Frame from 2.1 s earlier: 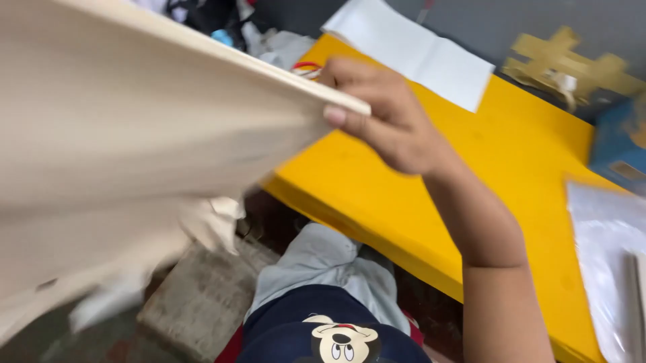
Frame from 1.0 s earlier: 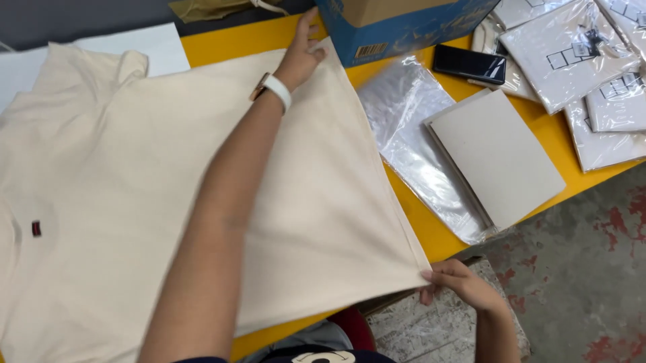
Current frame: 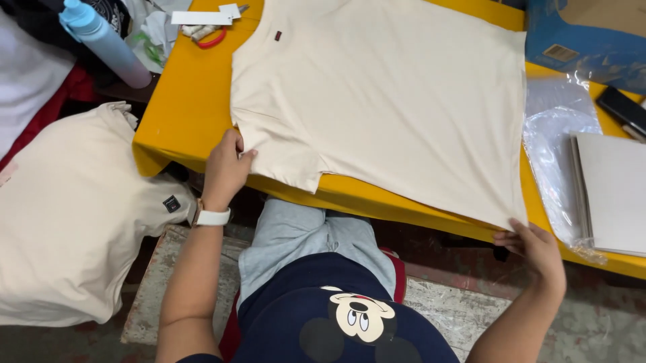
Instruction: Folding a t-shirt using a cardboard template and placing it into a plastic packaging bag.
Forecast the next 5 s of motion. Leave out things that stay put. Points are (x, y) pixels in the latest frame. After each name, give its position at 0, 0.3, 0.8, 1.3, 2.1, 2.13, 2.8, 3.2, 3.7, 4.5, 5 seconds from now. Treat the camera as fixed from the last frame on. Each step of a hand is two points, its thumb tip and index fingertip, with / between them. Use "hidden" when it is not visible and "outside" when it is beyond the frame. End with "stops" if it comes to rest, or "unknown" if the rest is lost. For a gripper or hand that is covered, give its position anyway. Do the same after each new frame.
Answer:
cream t-shirt: (384, 96) (389, 115) (367, 113) (349, 97) (392, 82) (395, 79) (381, 77) (365, 97) (361, 89) (352, 85) (346, 82)
left hand: (254, 151)/(237, 151) (255, 212)/(243, 212) (254, 178)/(239, 179) (243, 181)/(241, 169) (265, 38)/(257, 34) (264, 35)/(257, 35) (247, 27)/(241, 17) (262, 24)/(251, 26) (260, 21)/(249, 25) (249, 44)/(255, 31) (240, 43)/(240, 38)
right hand: (513, 222)/(506, 230) (556, 232)/(557, 247) (248, 118)/(233, 117) (227, 89)/(238, 93) outside outside outside outside outside (273, 6)/(270, 3) (265, 0)/outside

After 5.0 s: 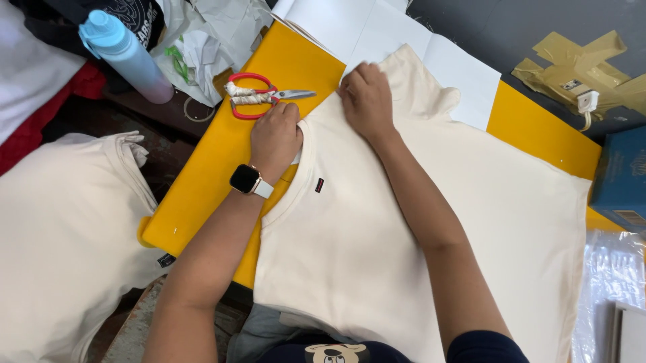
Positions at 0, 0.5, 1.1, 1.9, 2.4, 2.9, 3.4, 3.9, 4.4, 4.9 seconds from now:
cream t-shirt: (409, 227) (411, 238) (446, 236) (431, 260) (443, 274) (445, 327) (445, 327) (439, 283) (441, 271) (444, 272)
grey cardboard template sheet: (635, 337) (635, 337) (635, 337) (635, 337) outside outside (364, 240) (346, 194) stops
left hand: (292, 128)/(293, 125) (310, 135)/(326, 123) (311, 121)/(300, 119) (316, 145)/(309, 114) (311, 122)/(304, 91) (270, 258)/(281, 237) (313, 272)/(318, 246) (282, 203)/(281, 188) (287, 188)/(278, 191) (251, 339)/(249, 322)
right hand: (335, 93)/(342, 90) (313, 156)/(317, 111) (313, 169)/(316, 115) (363, 178)/(370, 137) outside (641, 353)/(644, 355) (390, 240)/(397, 216) (362, 180)/(376, 152) (320, 264)/(314, 212) (329, 259)/(317, 215)

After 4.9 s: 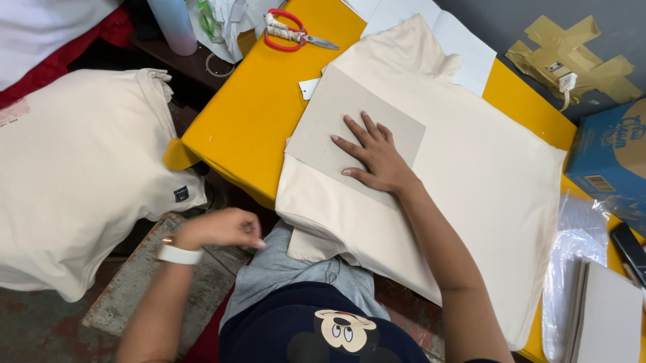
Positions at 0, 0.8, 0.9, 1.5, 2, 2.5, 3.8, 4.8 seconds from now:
cream t-shirt: (439, 187) (448, 174) (449, 170) (437, 165) (436, 161) (433, 154) (436, 158) (445, 157)
grey cardboard template sheet: (355, 136) (392, 125) (394, 125) (381, 116) stops
left hand: (264, 241)/(261, 232) (379, 96)/(362, 99) (373, 91)/(356, 91) (359, 101)/(346, 100) (366, 95)/(349, 95) (367, 96)/(349, 96) (360, 97)/(347, 97) (348, 98)/(339, 97)
right hand: (340, 176)/(332, 138) (359, 173)/(348, 137) (364, 169)/(353, 137) (449, 279)/(475, 266) (554, 249)/(552, 243) (537, 229)/(544, 235) (389, 181)/(385, 164) (348, 143)/(337, 129)

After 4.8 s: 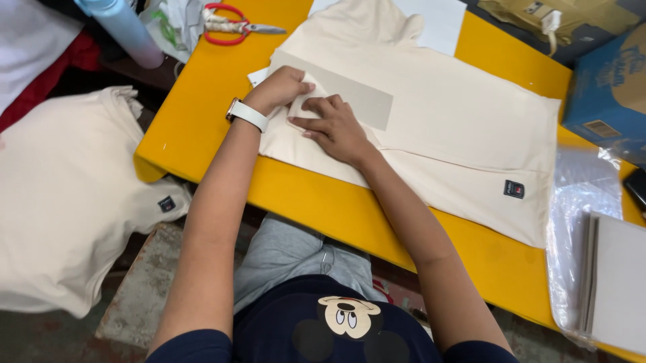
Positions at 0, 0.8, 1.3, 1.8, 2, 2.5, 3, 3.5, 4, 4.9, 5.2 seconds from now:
cream t-shirt: (414, 131) (416, 134) (398, 129) (397, 147) (405, 145) (395, 138) (397, 144) (399, 142) (398, 143) (395, 148) (387, 144)
left hand: (308, 85)/(297, 86) (312, 113)/(304, 80) (306, 108)/(299, 74) (278, 72)/(286, 63) (286, 42)/(266, 35) (337, 109)/(325, 76) (335, 106)/(325, 72) (319, 102)/(325, 79) (314, 101)/(323, 93) (324, 102)/(315, 70) (311, 100)/(306, 70)
right hand: (303, 132)/(290, 120) (316, 118)/(303, 105) outside (289, 181)/(303, 176) (289, 183)/(304, 174) (399, 175)/(399, 170) (606, 131)/(609, 129) (537, 205)/(537, 197) (390, 157)/(385, 151) (495, 186)/(495, 167) (538, 222)/(532, 205)

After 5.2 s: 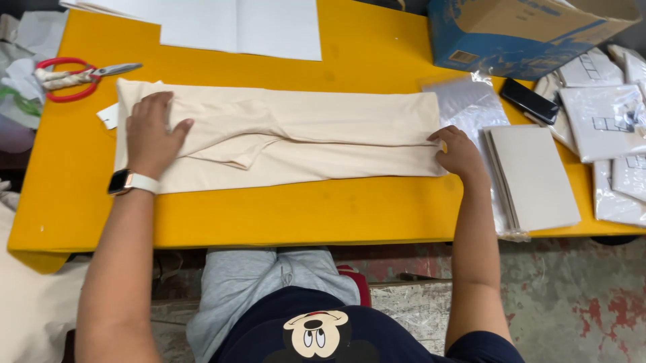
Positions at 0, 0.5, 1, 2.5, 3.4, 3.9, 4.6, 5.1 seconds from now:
cream t-shirt: (283, 136) (263, 129) (255, 136) (266, 129) (250, 120) (262, 125) (257, 134) (200, 124)
red-handled scissors: (79, 77) (79, 77) (79, 77) (60, 63) (54, 54) (89, 36) stops
left hand: (190, 123)/(171, 95) (154, 112)/(133, 83) (278, 184)/(279, 182) (99, 71)/(98, 65) (65, 67)/(56, 43) (74, 60)/(76, 54) (166, 118)/(137, 88) (189, 138)/(168, 106)
right hand: (440, 152)/(430, 140) (416, 130)/(420, 112) (425, 173)/(418, 169) (141, 141)/(117, 142) (136, 133)/(107, 139) (136, 133)/(108, 139) (400, 129)/(425, 115) (190, 40)/(188, 24)

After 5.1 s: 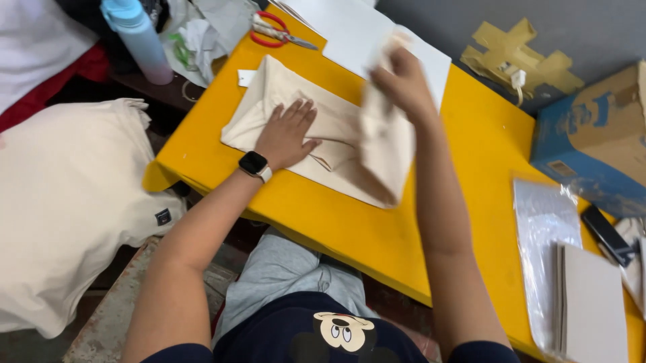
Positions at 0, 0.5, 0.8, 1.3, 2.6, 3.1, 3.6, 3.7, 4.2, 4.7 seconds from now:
cream t-shirt: (338, 136) (285, 114) (300, 114) (425, 210) (420, 212) (423, 208) (420, 209) (419, 208) (421, 208) (426, 211)
left hand: (321, 142)/(316, 111) (300, 131)/(295, 103) (293, 137)/(291, 111) (404, 180)/(410, 162) (450, 194)/(433, 200) (388, 183)/(385, 164) (404, 172)/(394, 163) (399, 164)/(395, 155) (395, 161)/(393, 152) (403, 164)/(393, 162)
right hand: (376, 75)/(378, 63) (364, 104)/(362, 105) (387, 137)/(389, 126) (492, 262)/(495, 258) (466, 178)/(467, 178) (469, 190)/(471, 188) (463, 182)/(466, 181) (464, 179)/(466, 179) (511, 219)/(511, 206) (492, 217)/(487, 213)

